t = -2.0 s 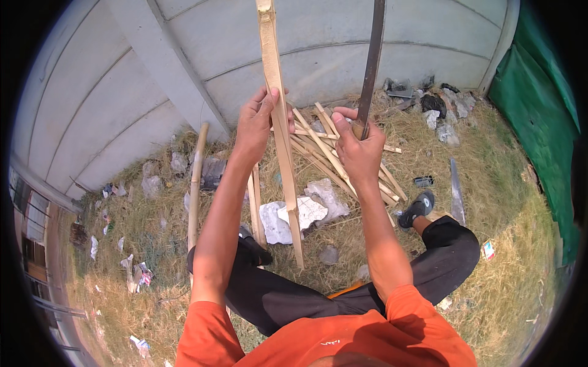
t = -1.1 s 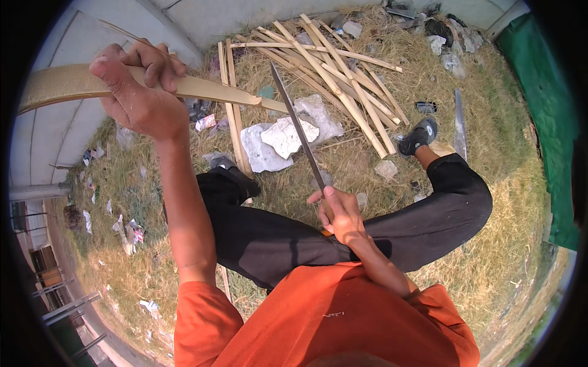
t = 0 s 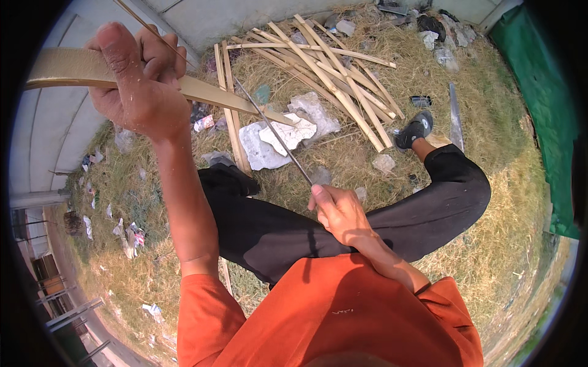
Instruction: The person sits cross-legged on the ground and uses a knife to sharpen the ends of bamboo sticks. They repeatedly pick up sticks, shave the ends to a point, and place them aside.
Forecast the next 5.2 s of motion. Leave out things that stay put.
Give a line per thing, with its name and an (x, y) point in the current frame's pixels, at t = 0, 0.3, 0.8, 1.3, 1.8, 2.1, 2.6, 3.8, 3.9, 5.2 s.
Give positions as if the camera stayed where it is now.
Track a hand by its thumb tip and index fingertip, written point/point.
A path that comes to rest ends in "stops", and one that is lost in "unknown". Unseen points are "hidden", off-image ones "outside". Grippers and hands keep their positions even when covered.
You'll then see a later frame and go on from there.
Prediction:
long knife with wooden handle: (283, 145) (316, 102) (367, 95) (302, 141) (371, 103) (298, 147) (292, 150) (291, 131) (360, 98) (243, 25)
split bamboo strip: (198, 90) (208, 86) (208, 84) (217, 88) (213, 90) (216, 91) (193, 105) (191, 102) (189, 104) (196, 95)
left hand: (118, 26)/(137, 56) (111, 31)/(149, 42) (128, 22)/(155, 50) (136, 21)/(160, 56) (128, 6)/(154, 52) (127, 9)/(159, 44) (111, 48)/(147, 70) (97, 54)/(141, 76) (98, 55)/(140, 78) (105, 74)/(152, 69)
right hand: (316, 184)/(315, 209) (347, 183)/(331, 212) (363, 201)/(343, 221) (338, 181)/(332, 215) (377, 196)/(350, 219) (337, 190)/(338, 225) (330, 173)/(325, 212) (333, 181)/(332, 213) (376, 190)/(344, 222) (245, 87)/(253, 84)

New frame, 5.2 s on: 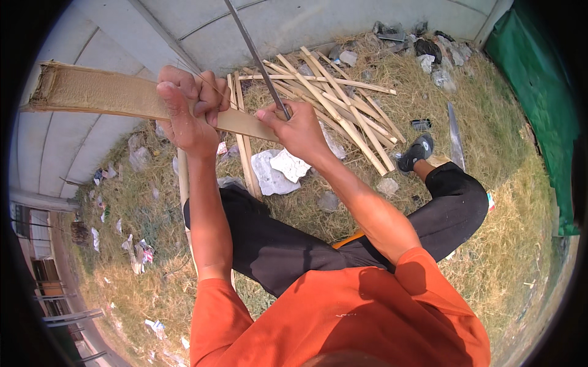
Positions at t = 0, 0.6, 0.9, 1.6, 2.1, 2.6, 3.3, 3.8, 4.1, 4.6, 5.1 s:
long knife with wooden handle: (257, 60) (363, 76) (429, 112) (292, 154) (314, 136) (308, 148) (295, 155) (311, 154) (298, 129) (311, 144) (279, 138)
split bamboo strip: (221, 117) (213, 122) (204, 114) (259, 113) (244, 123) (258, 120) (309, 115) (335, 110) (320, 106) (361, 108) (352, 110)
left hand: (156, 89)/(191, 92) (126, 103)/(166, 98) (97, 132)/(132, 116) (151, 90)/(183, 93) (158, 97)/(187, 103) (168, 83)/(185, 112) (155, 80)/(175, 108) (154, 78)/(179, 104) (147, 94)/(175, 110) (135, 106)/(165, 115) (151, 73)/(159, 100)
right hand: (259, 113)/(266, 111) (329, 102)/(329, 105) (407, 120)/(408, 127) (314, 189)/(318, 215) (334, 175)/(332, 204) (324, 189)/(320, 214) (312, 175)/(316, 199) (319, 175)/(322, 197) (315, 171)/(314, 195) (321, 174)/(320, 195) (294, 175)/(297, 193)

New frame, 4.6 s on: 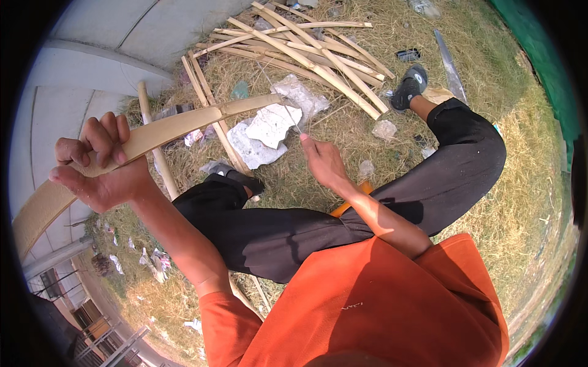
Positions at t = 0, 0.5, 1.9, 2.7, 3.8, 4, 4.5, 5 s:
long knife with wooden handle: (285, 106) (245, 110) (273, 108) (277, 122) (353, 124) (343, 126) (309, 129) (225, 103)
split bamboo strip: (150, 137) (161, 128) (151, 123) (135, 154) (254, 60) stops
split bamboo strip: (214, 126) (214, 126) (214, 126) (214, 126) (220, 120) (223, 122) (153, 139) (119, 130)
left hand: (52, 181)/(85, 164) (53, 133)/(78, 148) (48, 148)/(47, 174) (52, 134)/(48, 162) (234, 162)/(229, 166) (255, 180)/(246, 181) (163, 184)/(157, 174) (180, 274)/(155, 258)
right hand: (304, 138)/(310, 162) (273, 148)/(283, 165) (295, 143)/(302, 162) (303, 150)/(311, 169) (372, 171)/(361, 194) (365, 170)/(356, 193) (340, 168)/(336, 195) (239, 177)/(255, 184)

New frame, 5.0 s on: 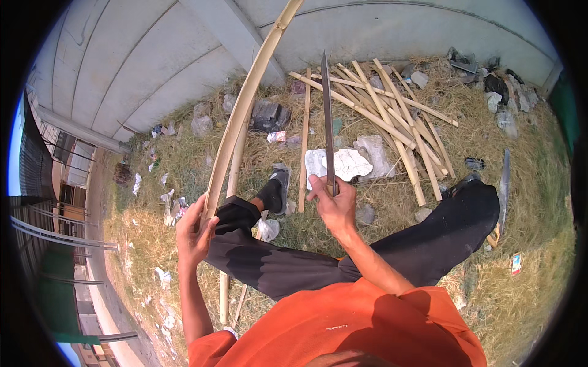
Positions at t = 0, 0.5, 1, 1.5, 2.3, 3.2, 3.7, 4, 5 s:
long knife with wooden handle: (328, 128) (385, 90) (343, 113) (353, 170) (357, 143) (367, 187) (362, 151) (348, 167) (347, 150)
split bamboo strip: (246, 96) (319, 38) (249, 85) (272, 104) (259, 117) (256, 122) (255, 126) (256, 124) (263, 125)
left hand: (216, 220)/(207, 196) (319, 192)/(316, 159) (163, 19)/(194, 19) (210, 45)/(230, 54) (201, 81)/(210, 74) (192, 81)/(209, 93) (184, 81)/(203, 96) (192, 78)/(205, 98) (167, 100)/(207, 95)
right hand: (311, 180)/(316, 193) (340, 138)/(353, 135) (339, 153)/(341, 151) (362, 201)/(352, 218) (356, 195)/(353, 214) (364, 208)/(363, 226) (356, 201)/(350, 218) (355, 202)/(354, 225) (354, 189)/(351, 213)

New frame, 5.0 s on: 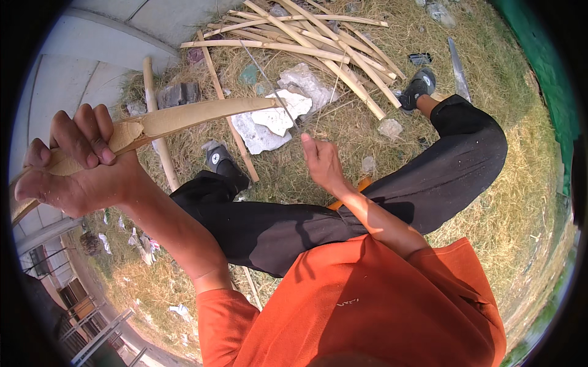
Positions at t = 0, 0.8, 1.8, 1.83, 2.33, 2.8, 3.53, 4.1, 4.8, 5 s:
long knife with wooden handle: (276, 94) (279, 101) (293, 93) (292, 94) (279, 102) (279, 89) (294, 112) (357, 9) (450, 16) (457, 27)
split bamboo strip: (147, 128) (141, 125) (126, 127) (128, 128) (126, 131) (125, 126) (112, 140) (225, 65) (279, 22) (280, 22)
left hand: (24, 203)/(51, 153) (25, 165)/(54, 141) (33, 175)/(53, 150) (30, 179)/(51, 150) (24, 165)/(44, 149) (25, 166)/(43, 145) (26, 197)/(41, 168) (144, 166)/(167, 91) (162, 151)/(224, 66) (172, 152)/(242, 60)
right hand: (304, 135)/(311, 160) (306, 137)/(313, 162) (315, 135)/(318, 160) (314, 135)/(317, 160) (305, 139)/(313, 161) (303, 129)/(311, 154) (301, 137)/(310, 157) (309, 7)/(307, 13) (313, 5)/outside (322, 6)/outside

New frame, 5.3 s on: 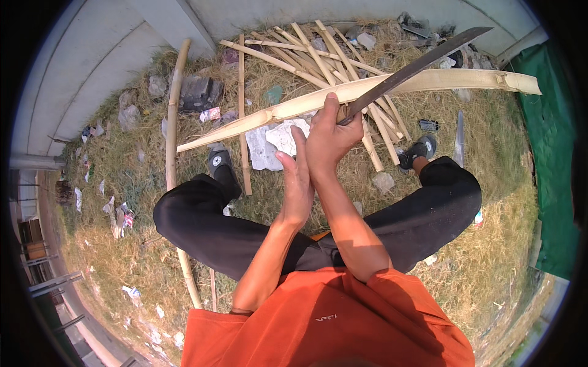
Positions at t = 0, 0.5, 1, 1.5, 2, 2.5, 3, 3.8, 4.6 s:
long knife with wooden handle: (404, 73) (373, 85) (371, 65) (348, 53) (291, 29) (380, 62) (321, 123) (320, 123) (309, 131)
split bamboo strip: (354, 91) (345, 112) (356, 83) (355, 77) (308, 47) (209, 42) (202, 56) (240, 84) (218, 82)
left hand: (270, 149)/(301, 126) (260, 134)/(308, 129) (243, 144)/(306, 130) (268, 145)/(266, 135) (289, 26)/(313, 35) outside (137, 33)/(166, 12) (210, 28)/(210, 28) (148, 31)/(157, 25)
right hand: (332, 99)/(328, 98) (311, 118)/(312, 124) (338, 91)/(340, 97) (333, 98)/(337, 99) (302, 100)/(307, 96) (347, 116)/(334, 124) (340, 165)/(324, 183) (341, 184)/(325, 211) (335, 192)/(324, 221)

